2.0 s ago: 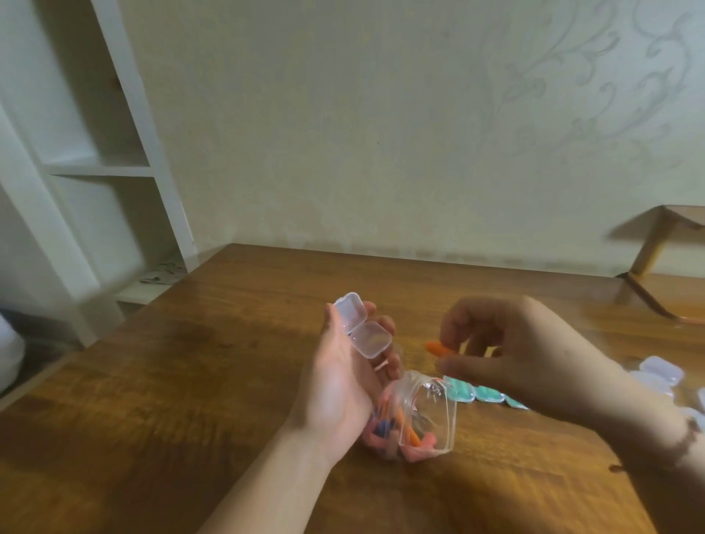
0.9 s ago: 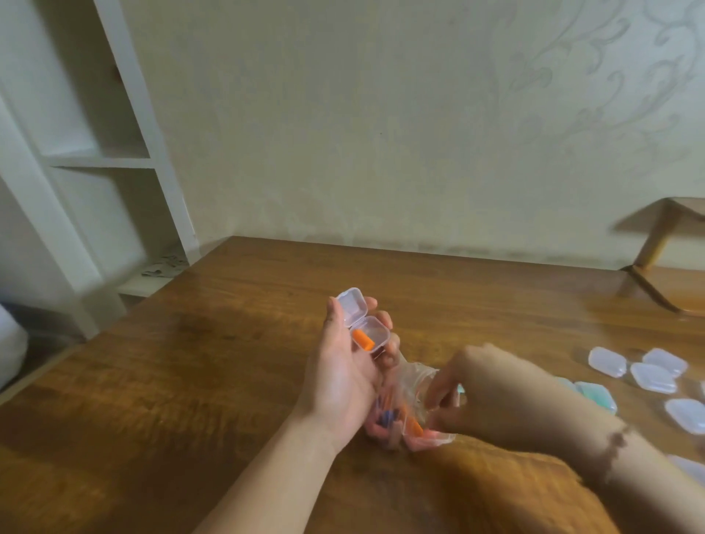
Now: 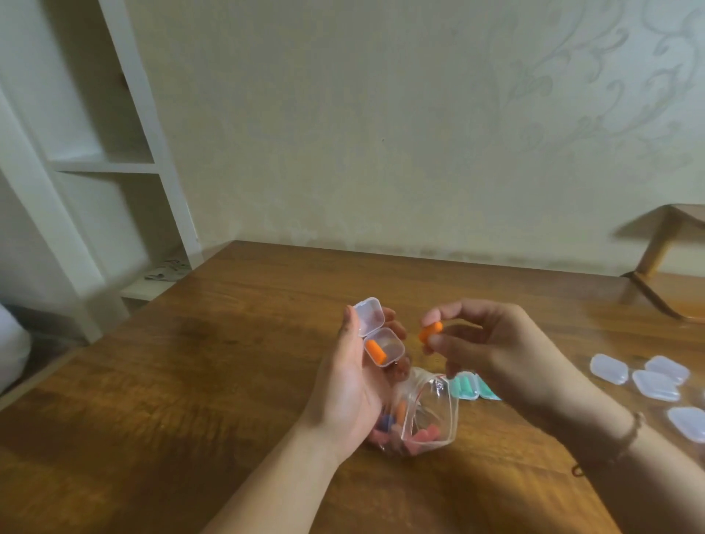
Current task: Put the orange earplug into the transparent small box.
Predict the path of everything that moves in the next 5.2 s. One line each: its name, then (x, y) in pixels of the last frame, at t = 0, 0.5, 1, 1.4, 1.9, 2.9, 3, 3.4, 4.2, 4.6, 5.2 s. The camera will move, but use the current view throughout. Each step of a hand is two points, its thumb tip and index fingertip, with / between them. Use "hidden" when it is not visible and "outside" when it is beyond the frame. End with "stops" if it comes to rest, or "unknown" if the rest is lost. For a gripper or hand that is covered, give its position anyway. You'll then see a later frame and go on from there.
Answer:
small transparent box: (377, 333) (396, 341) (394, 356) (446, 350) (503, 406) (476, 415) (480, 417) (475, 412) stops
small transparent box: hidden hidden hidden hidden outside outside outside outside (618, 387) (594, 370) (630, 391)
orange earplug: (376, 351) (393, 359) hidden hidden hidden hidden hidden hidden hidden hidden hidden
orange earplug: (431, 331) (407, 347) hidden hidden hidden hidden hidden hidden hidden hidden hidden
left hand: (357, 306)/(400, 320) (372, 312)/(420, 326) (399, 348)/(402, 299) (459, 376)/(439, 325) (493, 451)/(481, 370) (466, 428)/(462, 427) (470, 426)/(463, 422) (640, 478)/(629, 463) (601, 375)/(630, 388) (640, 378)/(613, 366) (661, 426)/(642, 384)
right hand: (431, 345)/(421, 333) (404, 354)/(399, 337) (427, 318)/(417, 323) (455, 337)/(455, 315) (503, 403)/(510, 389) (477, 407)/(478, 414) (485, 405)/(486, 403) outside/(688, 442) (619, 412)/(629, 386) (599, 384)/(611, 381) (632, 356)/(644, 371)

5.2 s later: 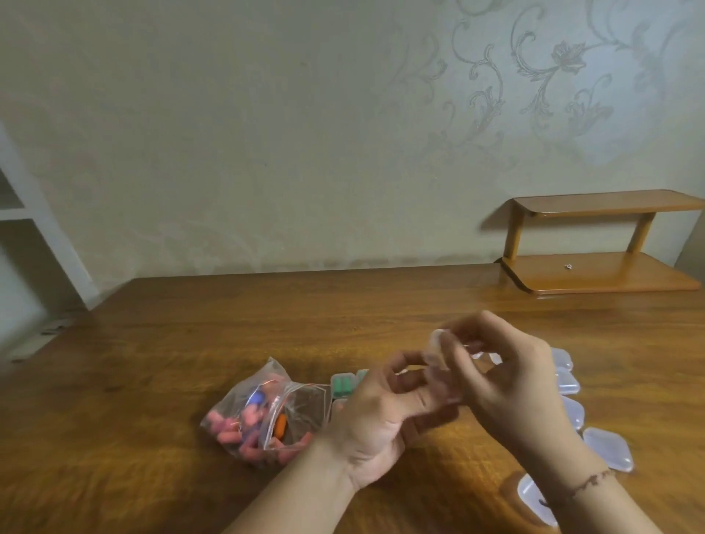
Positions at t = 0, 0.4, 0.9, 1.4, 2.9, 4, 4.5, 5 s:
small transparent box: (441, 366) (382, 335) (215, 347) (212, 352) (256, 367) (218, 367) (212, 361) (208, 363)
orange earplug: (280, 426) hidden hidden hidden (272, 386) (236, 377) (229, 371) (224, 373)
clear plastic bag of earplugs: (264, 416) (264, 416) (264, 416) (262, 422) (260, 441) (265, 420) (262, 415) (254, 420)
left hand: (457, 390)/(452, 357) (400, 342)/(408, 325) (195, 323)/(242, 326) (191, 331)/(236, 334) (235, 341)/(286, 353) (200, 346)/(238, 346) (194, 340)/(233, 344) (190, 342)/(228, 345)
right hand: (438, 335)/(446, 347) (439, 324)/(437, 325) (276, 405)/(278, 420) (259, 420)/(272, 399) (262, 385)/(267, 383) (281, 420)/(293, 421) (278, 411)/(287, 386) (270, 420)/(271, 408)

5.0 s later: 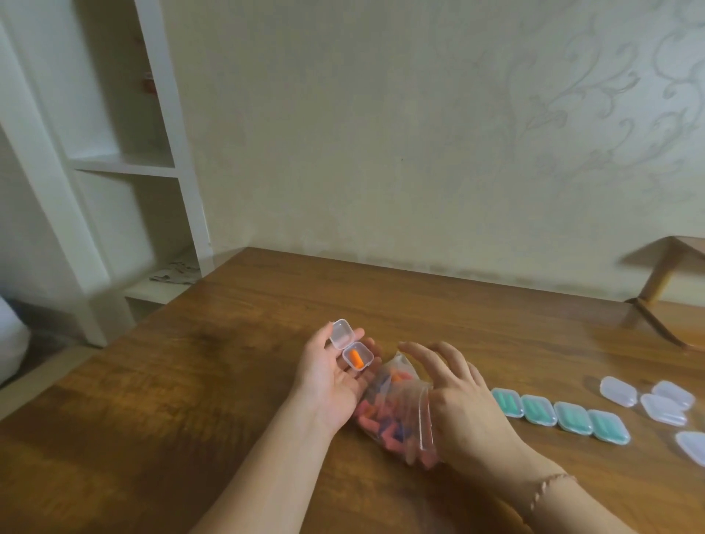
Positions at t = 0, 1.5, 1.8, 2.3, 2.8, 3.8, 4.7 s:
small transparent box: (350, 346) (355, 347) (352, 346) (352, 346) (399, 350) (537, 410) (553, 419)
orange earplug: (356, 358) (360, 359) (359, 359) (359, 359) (406, 367) (541, 429) (546, 419)
orange earplug: hidden hidden hidden hidden (505, 407) (556, 422) (563, 416)
clear plastic bag of earplugs: (398, 414) (404, 427) (401, 429) (401, 429) (420, 428) stops
left hand: (335, 322)/(366, 332) (339, 325)/(370, 335) (336, 325)/(369, 334) (338, 323)/(369, 333) (383, 320)/(425, 336) (533, 374)/(567, 397) (569, 434)/(571, 397)
right hand: (411, 418)/(405, 405) (398, 421)/(385, 339) (410, 393)/(380, 353) (426, 396)/(393, 385) (503, 420)/(519, 420) (571, 431)/(559, 426) (565, 421)/(578, 419)

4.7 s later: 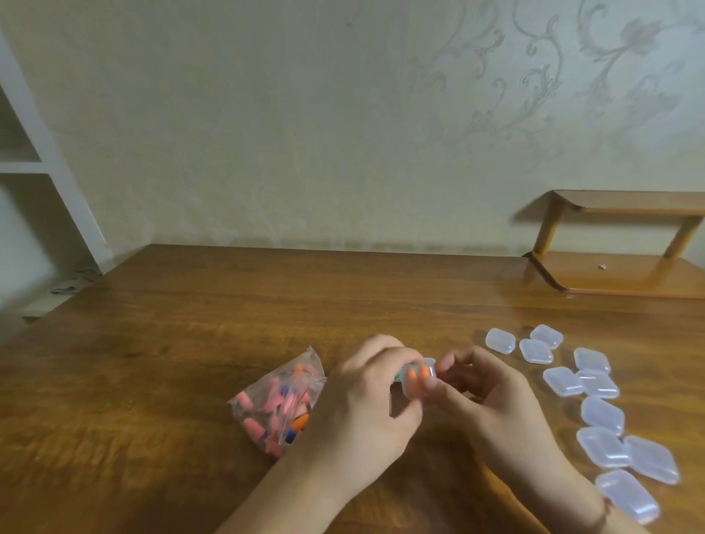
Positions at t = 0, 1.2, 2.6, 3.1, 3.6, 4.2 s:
small transparent box: (418, 379) (402, 400) stops
small transparent box: (627, 494) (601, 512) (511, 374) (514, 372) (517, 392) (245, 293)
orange earplug: (412, 380) (409, 402) hidden hidden hidden hidden
orange earplug: (424, 374) (421, 401) hidden hidden hidden hidden
left hand: (428, 391)/(429, 355) outside/(608, 477) (511, 383)/(519, 369) (528, 385)/(528, 366) (515, 397)/(540, 376) (235, 259)/(285, 272)
right hand: (420, 379)/(434, 375) (622, 320)/(618, 320) (523, 381)/(508, 374) (528, 370)/(520, 373) (521, 373)/(510, 370) (345, 408)/(338, 402)

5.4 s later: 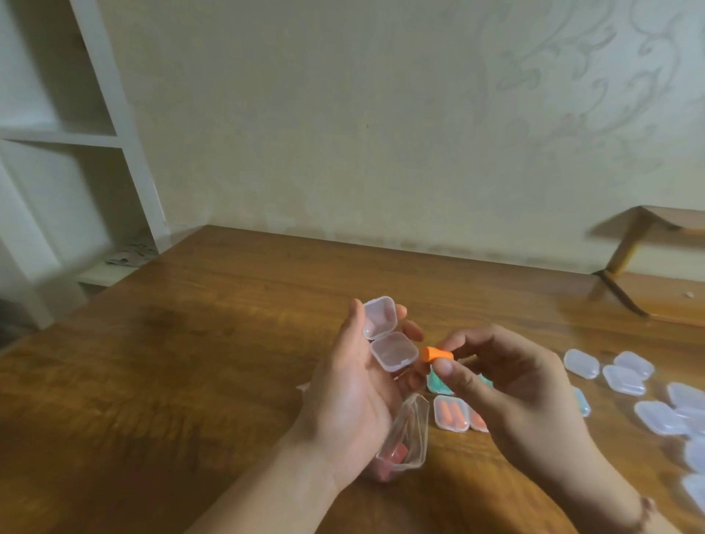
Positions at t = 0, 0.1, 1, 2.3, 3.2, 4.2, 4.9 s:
small transparent box: (387, 335) (390, 334) (416, 349) (344, 320) (355, 333) (388, 338) (409, 348)
orange earplug: (436, 355) (437, 350) (418, 378) (342, 336) (361, 346) (383, 359) (405, 369)
orange earplug: hidden hidden hidden hidden hidden (455, 347) (431, 350)
clear plastic bag of earplugs: (397, 438) (397, 438) (397, 438) (369, 414) (378, 421) (417, 445) (417, 445)
left hand: (362, 302)/(409, 316) (364, 303)/(413, 316) (393, 317)/(449, 333) (354, 295)/(360, 294) (367, 299)/(379, 314) (377, 301)/(417, 316) (388, 306)/(434, 323)
right hand: (434, 362)/(440, 352) (433, 366)/(437, 346) (405, 384)/(410, 365) (410, 406)/(413, 419) (428, 419)/(420, 408) (448, 350)/(443, 344) (436, 371)/(440, 341)

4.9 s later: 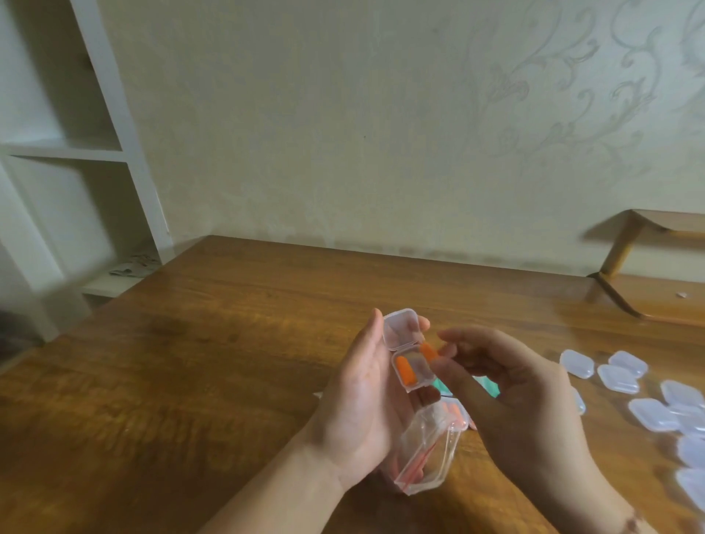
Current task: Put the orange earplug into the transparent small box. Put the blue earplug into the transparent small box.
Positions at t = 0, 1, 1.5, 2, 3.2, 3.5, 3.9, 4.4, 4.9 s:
small transparent box: (408, 350) (424, 355) (432, 359) (539, 383) (509, 415) stops
small transparent box: (654, 414) (654, 414) (654, 414) (654, 414) (654, 414) (669, 413) (650, 366) (483, 358) (443, 350)
orange earplug: (404, 370) (415, 359) (423, 363) hidden (501, 417) (501, 417) hidden hidden hidden
orange earplug: (428, 351) (427, 352) (436, 358) hidden (514, 418) (514, 418) hidden hidden hidden
left hand: (387, 310)/(431, 326) (438, 356)/(436, 326) (455, 375)/(435, 325) (553, 395)/(572, 364) (672, 424)/(667, 381) (668, 416)/(688, 376) (686, 392)/(661, 340) (498, 356)/(498, 350) (460, 369)/(446, 339)
right hand: (433, 371)/(436, 342) (442, 356)/(439, 332) (444, 353)/(455, 343) (554, 386)/(554, 373) outside/(692, 398) (698, 390)/(683, 392) (688, 355)/(641, 364) (499, 383)/(499, 355) (462, 370)/(467, 371)

